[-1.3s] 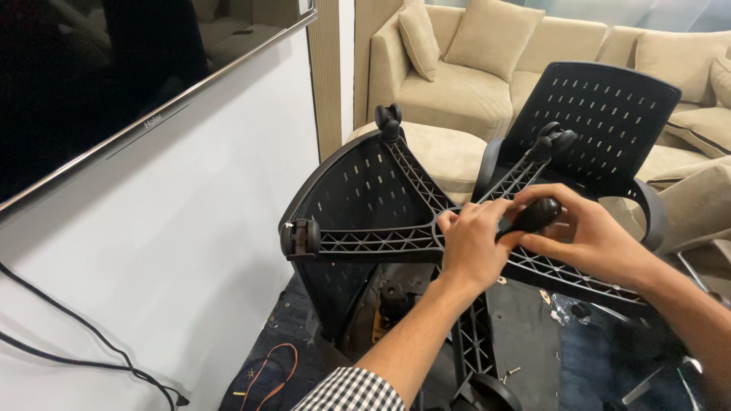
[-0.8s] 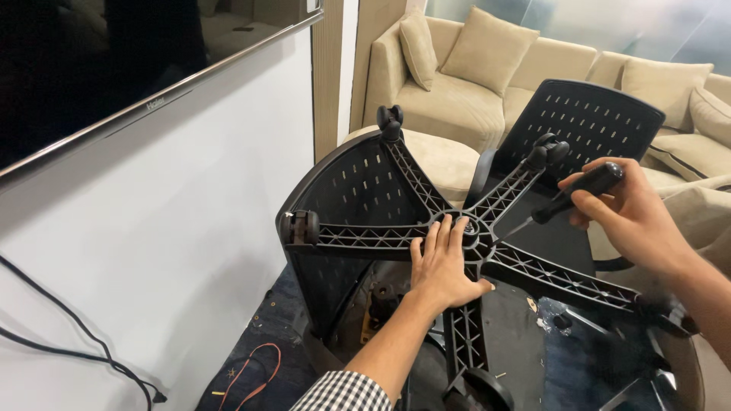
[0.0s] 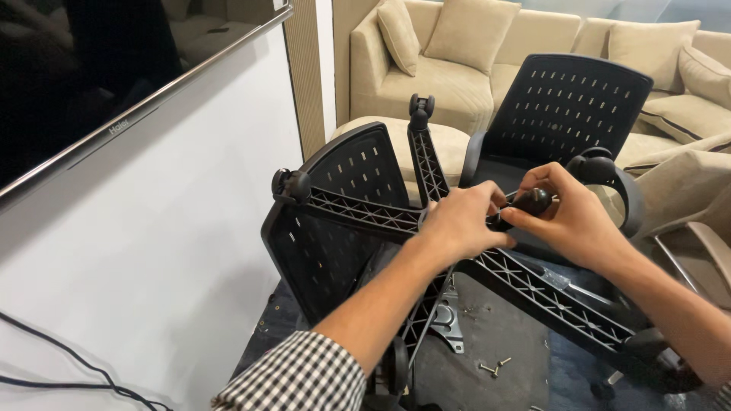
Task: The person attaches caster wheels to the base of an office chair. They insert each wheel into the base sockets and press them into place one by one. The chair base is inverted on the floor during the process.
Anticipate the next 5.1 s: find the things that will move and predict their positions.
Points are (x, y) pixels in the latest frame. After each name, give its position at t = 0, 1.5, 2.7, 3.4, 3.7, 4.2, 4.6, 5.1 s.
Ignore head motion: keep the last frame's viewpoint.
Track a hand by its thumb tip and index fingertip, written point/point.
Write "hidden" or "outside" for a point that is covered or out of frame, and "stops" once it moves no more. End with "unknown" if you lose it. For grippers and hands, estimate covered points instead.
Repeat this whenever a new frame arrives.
black-handled screwdriver: (520, 208) (516, 198) (510, 187) (514, 198) (518, 196) (515, 206) stops
black five-legged chair base with casters: (450, 231) (452, 215) stops
left hand: (508, 247)/(496, 203) (515, 215)/(511, 189) (511, 204)/(498, 176) (520, 218)/(513, 187) (529, 222)/(517, 183) (516, 223)/(504, 196) (519, 225)/(508, 198) (520, 218)/(512, 193)
right hand: (510, 216)/(527, 186) (514, 213)/(507, 182) (520, 202)/(519, 170) (516, 217)/(518, 182) (524, 205)/(526, 179) (512, 221)/(513, 186) (515, 216)/(516, 186) (528, 223)/(522, 185)

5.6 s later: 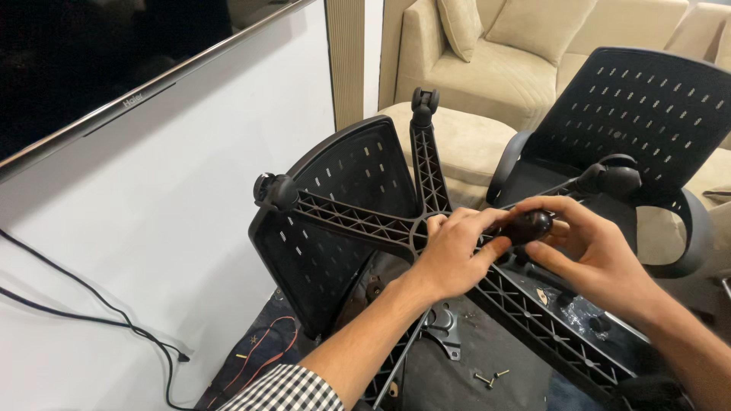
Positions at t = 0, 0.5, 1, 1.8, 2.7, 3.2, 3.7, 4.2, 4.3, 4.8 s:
left hand: (510, 245)/(513, 214) (511, 247)/(509, 211) (512, 261)/(515, 218) (515, 259)/(511, 214) (520, 259)/(513, 220) (532, 253)/(526, 212) (531, 251)/(529, 208) (521, 254)/(515, 209) (523, 251)/(515, 219) (522, 247)/(514, 213)
right hand: (532, 253)/(525, 215) (524, 246)/(521, 207) (520, 243)/(527, 210) (516, 246)/(520, 205) (501, 252)/(517, 212) (520, 247)/(526, 208) (528, 245)/(525, 200) (531, 241)/(525, 203) stops

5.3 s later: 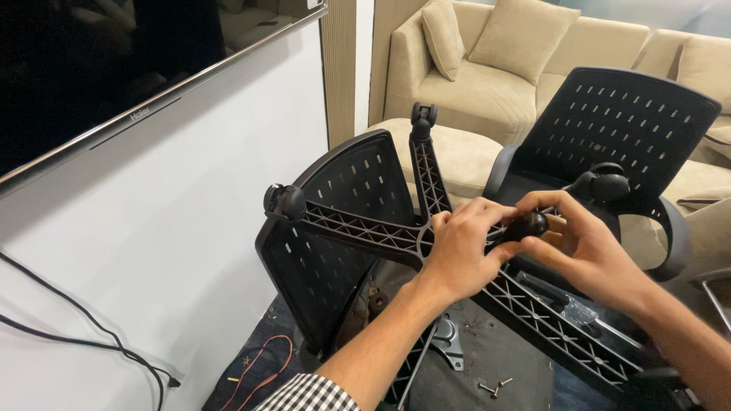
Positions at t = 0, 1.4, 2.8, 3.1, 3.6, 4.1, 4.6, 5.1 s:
black-handled screwdriver: (517, 229) (526, 232) (533, 230) (525, 223) (512, 226) stops
left hand: (525, 247)/(521, 213) (517, 264)/(499, 191) (522, 247)/(524, 213) (517, 239)/(517, 211) (516, 249)/(515, 214) (515, 261)/(510, 218) (503, 243)/(503, 204) (507, 241)/(508, 205)
right hand: (525, 247)/(521, 213) (533, 249)/(528, 212) (523, 242)/(541, 215) (527, 245)/(528, 207) (518, 238)/(526, 209) (504, 242)/(525, 210) (508, 238)/(522, 206) (515, 238)/(514, 201)

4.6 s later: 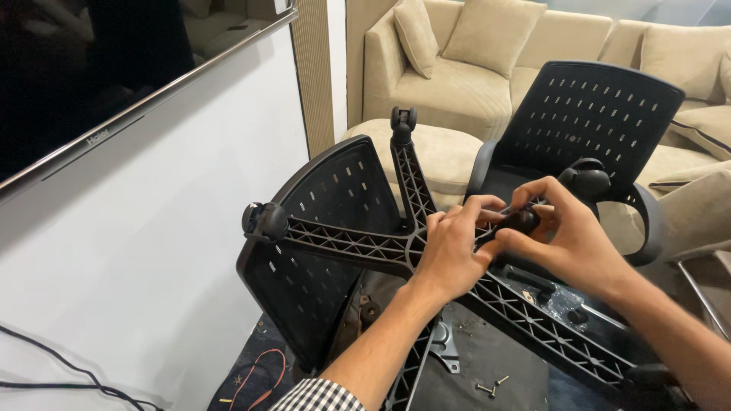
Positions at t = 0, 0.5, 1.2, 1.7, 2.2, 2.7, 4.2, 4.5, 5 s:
left hand: (501, 245)/(499, 205) (505, 242)/(504, 206) (502, 251)/(510, 209) (505, 236)/(501, 200) (509, 245)/(496, 203) (498, 236)/(489, 202) (515, 248)/(505, 205) (505, 230)/(503, 191) (519, 250)/(511, 198)
right hand: (506, 239)/(517, 205) (514, 239)/(510, 202) (514, 239)/(519, 207) (519, 235)/(513, 200) (512, 236)/(509, 198) (496, 231)/(508, 192) (520, 234)/(523, 201) (516, 229)/(509, 197) (520, 228)/(527, 194)

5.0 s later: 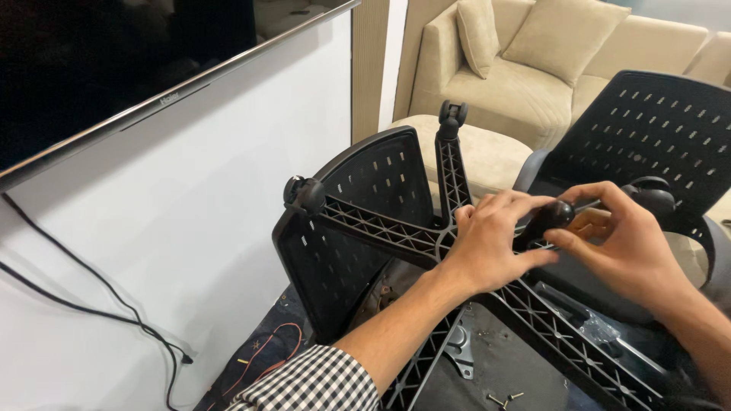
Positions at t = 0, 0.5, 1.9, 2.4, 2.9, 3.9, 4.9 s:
black-handled screwdriver: (541, 223) (562, 232) (519, 229) (527, 214) (549, 230) (579, 184) (547, 230)
left hand: (548, 259)/(547, 205) (552, 250)/(548, 219) (528, 246)/(527, 208) (536, 232)/(521, 187) (548, 252)/(555, 210) (557, 201)/(575, 164) (548, 257)/(544, 217)
right hand: (552, 238)/(566, 204) (547, 237)/(569, 209) (517, 246)/(526, 218) (529, 231)/(528, 195) (551, 247)/(560, 209) (577, 200)/(583, 165) (533, 230)/(562, 215)

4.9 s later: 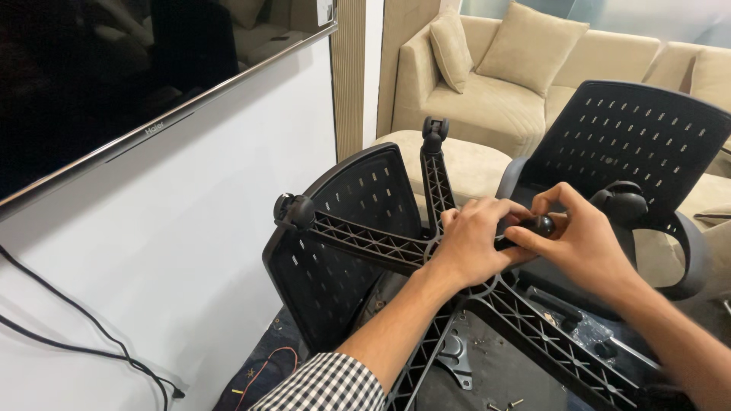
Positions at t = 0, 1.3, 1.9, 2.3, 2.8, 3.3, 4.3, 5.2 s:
black-handled screwdriver: (525, 231) (523, 227) (515, 220) (518, 219) (514, 220) (522, 225) (510, 214) (507, 217)
left hand: (529, 257)/(521, 218) (524, 246)/(520, 214) (531, 250)/(514, 203) (510, 232)/(519, 195) (520, 244)/(516, 200) (519, 242)/(516, 208) (514, 228)/(509, 201) (512, 230)/(508, 200)
right hand: (513, 232)/(538, 216) (515, 233)/(535, 215) (521, 233)/(520, 206) (522, 237)/(522, 201) (518, 237)/(527, 202) (513, 228)/(536, 210) (517, 227)/(529, 197) (511, 235)/(513, 198)

